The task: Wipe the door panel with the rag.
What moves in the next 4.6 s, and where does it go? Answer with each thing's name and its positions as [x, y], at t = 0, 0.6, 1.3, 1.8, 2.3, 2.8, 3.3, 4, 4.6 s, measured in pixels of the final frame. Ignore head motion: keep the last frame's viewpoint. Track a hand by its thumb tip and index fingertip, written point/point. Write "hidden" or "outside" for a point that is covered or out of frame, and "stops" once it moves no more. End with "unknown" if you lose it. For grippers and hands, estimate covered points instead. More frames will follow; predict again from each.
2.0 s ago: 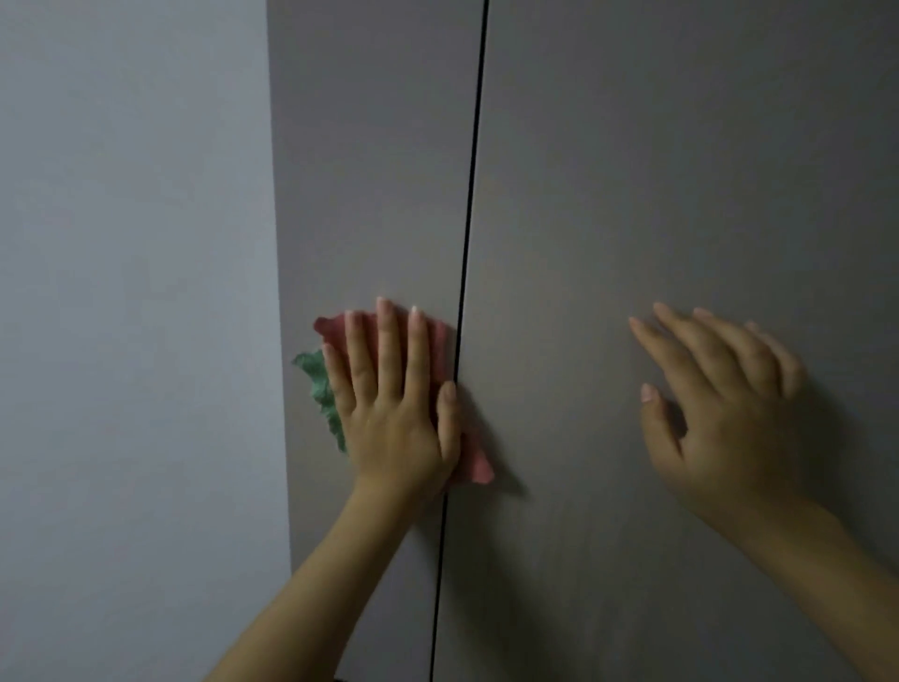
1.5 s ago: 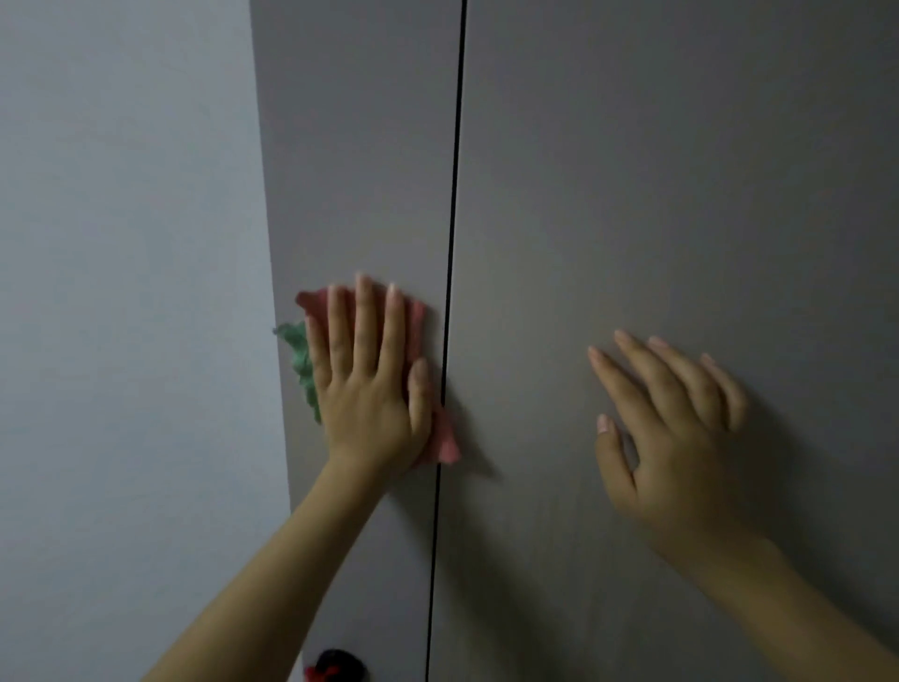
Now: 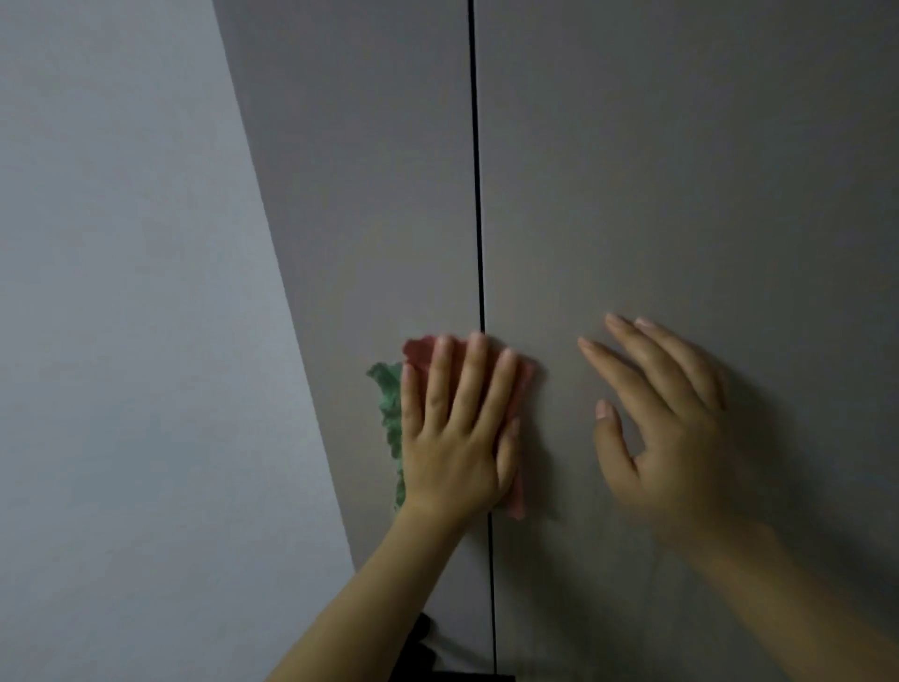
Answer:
pink and green rag: [454, 422] [583, 428] [631, 406] [676, 385] [810, 430] outside outside outside outside
left hand: [511, 411]/[505, 345] [629, 420]/[636, 355] [668, 384]/[666, 318] [716, 365]/[724, 294] [841, 408]/[861, 343] outside outside outside outside
right hand: [607, 392]/[591, 335] [737, 412]/[728, 344] [881, 401]/[869, 325] outside outside outside outside outside outside

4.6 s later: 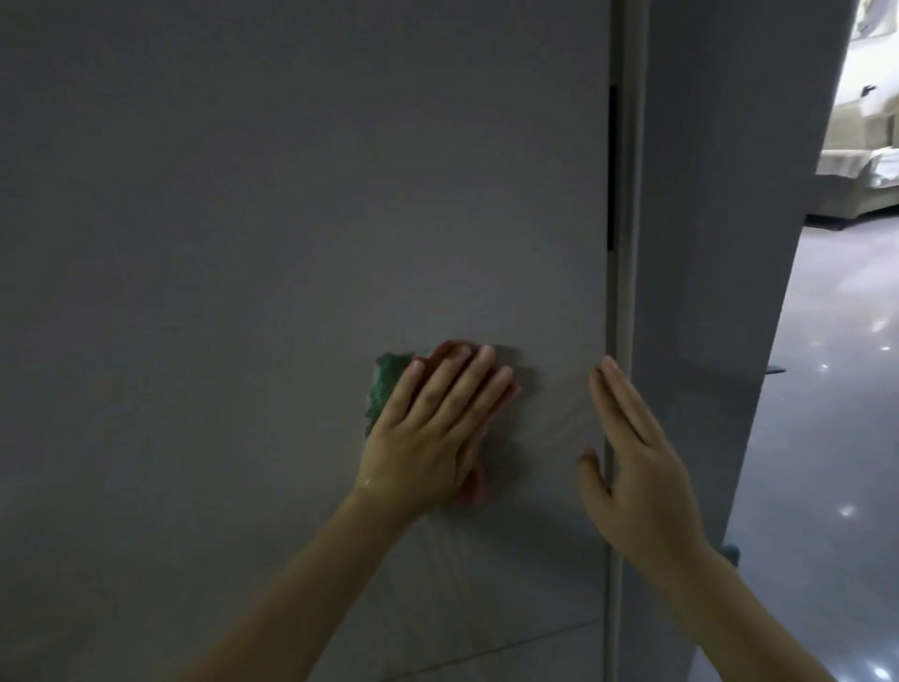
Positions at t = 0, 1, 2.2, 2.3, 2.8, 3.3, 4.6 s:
pink and green rag: [435, 419] [410, 431] [271, 508] [274, 503] [276, 489] [152, 551] outside
left hand: [480, 408]/[499, 357] [460, 408]/[452, 357] [309, 494]/[298, 446] [310, 495]/[297, 444] [306, 494]/[288, 455] [157, 547]/[105, 506] outside
right hand: [581, 447]/[593, 368] [562, 477]/[589, 401] [352, 510]/[356, 459] [360, 513]/[369, 462] [346, 515]/[358, 456] [232, 556]/[241, 498] [148, 671]/[139, 608]

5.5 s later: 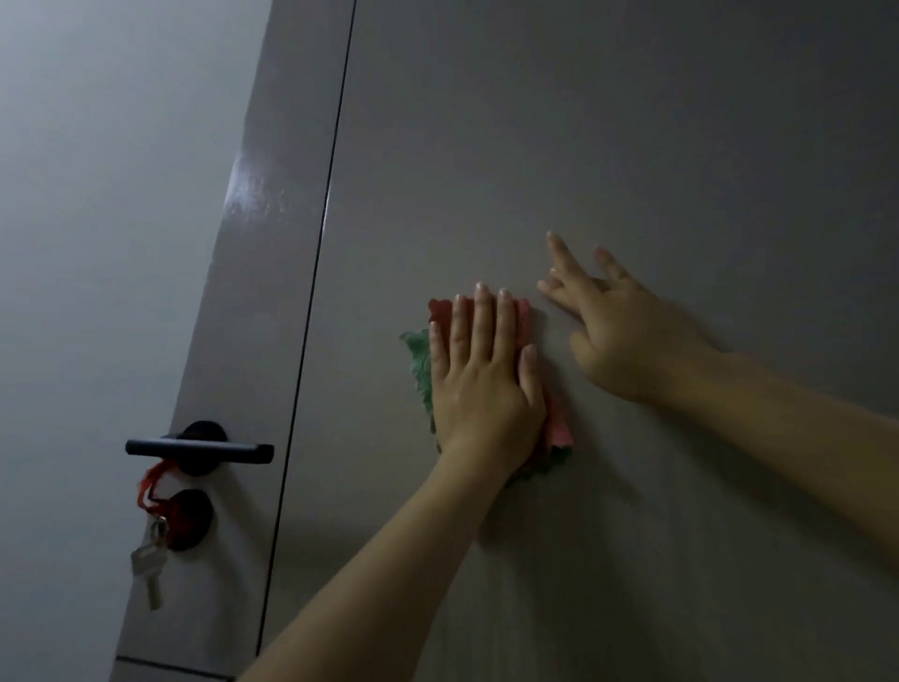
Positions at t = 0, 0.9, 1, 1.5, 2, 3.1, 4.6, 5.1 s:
pink and green rag: [487, 387] [648, 390] [689, 375] [746, 366] [822, 383] outside [751, 584] [570, 529]
left hand: [529, 343]/[499, 285] [715, 356]/[689, 289] [759, 339]/[720, 271] [825, 328]/[774, 259] outside/[874, 278] outside [825, 582]/[807, 485] [625, 502]/[590, 424]
right hand: [577, 328]/[551, 236] [895, 317]/[844, 263] [897, 324]/[847, 269] outside/[853, 269] outside outside outside [832, 592]/[815, 520]

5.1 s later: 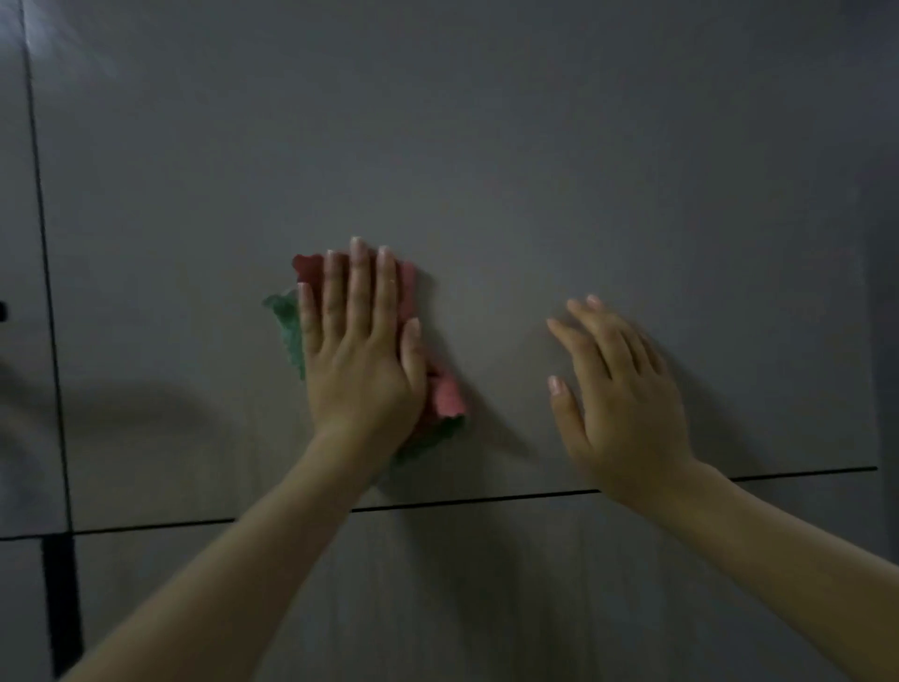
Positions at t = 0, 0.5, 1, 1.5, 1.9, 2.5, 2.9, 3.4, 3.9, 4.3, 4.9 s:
pink and green rag: [365, 352] [225, 424] [137, 490] [81, 480] [59, 564] [109, 512] [134, 509] [137, 505] [84, 530] [113, 526] [71, 542]
left hand: [413, 322]/[383, 253] [263, 377]/[228, 317] [177, 439]/[150, 382] [121, 440]/[89, 386] [108, 513]/[78, 459] [149, 467]/[137, 403] [52, 499]/[47, 471] [104, 453]/[83, 461] [8, 476]/[16, 491] outside outside
right hand: [559, 365]/[563, 317] [464, 408]/[448, 353] [349, 438]/[331, 381] [247, 430]/[248, 375] [240, 446]/[246, 377] [213, 460]/[225, 391] [153, 509]/[157, 463] [139, 518]/[137, 435] [27, 534]/[58, 433] [47, 540]/[71, 454] [8, 584]/outside

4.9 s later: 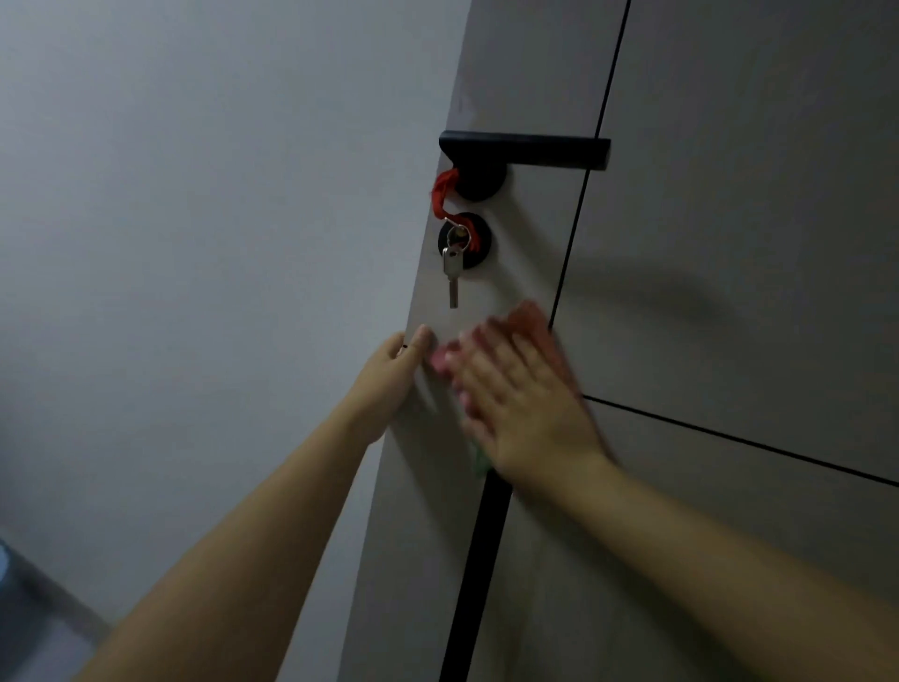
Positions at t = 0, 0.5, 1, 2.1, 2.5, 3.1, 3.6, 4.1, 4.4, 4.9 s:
pink and green rag: [514, 391] [512, 440] [510, 386] [675, 489] [804, 424] [835, 567] outside outside outside outside
left hand: [427, 325]/[435, 343] [424, 325]/[436, 338] [407, 322]/[435, 336] [560, 369]/[472, 329] [599, 370]/[487, 336] [718, 397]/[639, 318] [758, 407]/[666, 331] outside outside outside
right hand: [469, 405]/[463, 345] [477, 448]/[460, 399] [467, 395]/[452, 344] [625, 509]/[590, 451] [726, 421]/[716, 354] [771, 578]/[734, 504] outside/[874, 475] outside outside outside

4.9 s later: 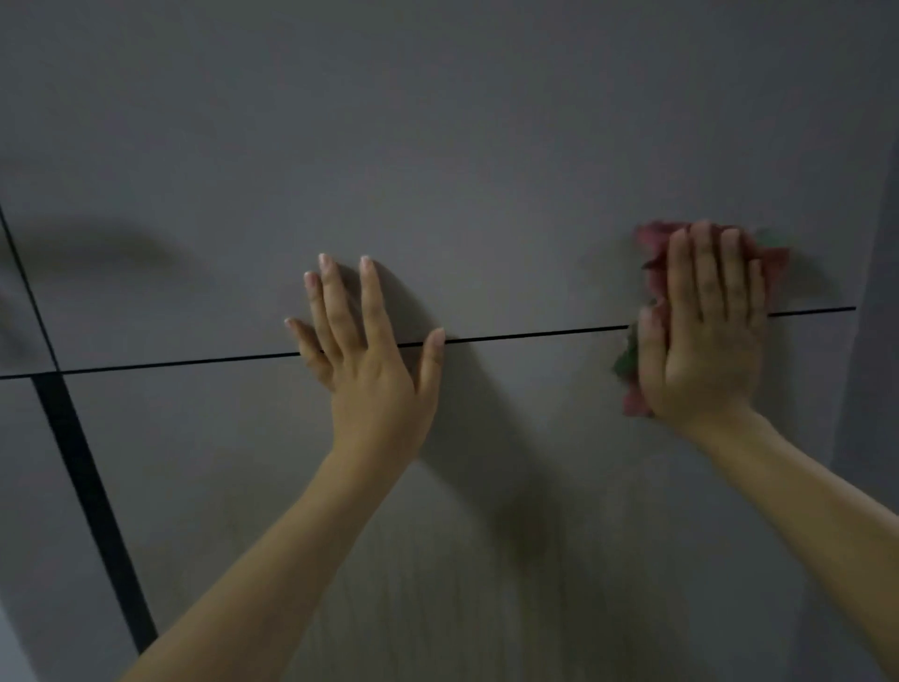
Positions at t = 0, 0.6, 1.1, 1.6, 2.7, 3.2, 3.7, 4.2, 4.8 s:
pink and green rag: [697, 315] [770, 376] [734, 427] [676, 390] [650, 359] [670, 399] [749, 496] [727, 471] [568, 474]
left hand: [436, 320]/[364, 257] [609, 346]/[521, 256] [615, 346]/[517, 260] [589, 338]/[519, 257] [440, 357]/[396, 279] [466, 370]/[402, 291] [512, 411]/[456, 330] [511, 411]/[454, 328] [504, 412]/[455, 330]
right hand: [650, 298]/[685, 229] [739, 351]/[797, 314] [696, 404]/[742, 366] [627, 377]/[659, 321] [604, 350]/[613, 287] [625, 384]/[644, 322] [727, 475]/[776, 442] [707, 452]/[755, 420] [525, 475]/[520, 423]

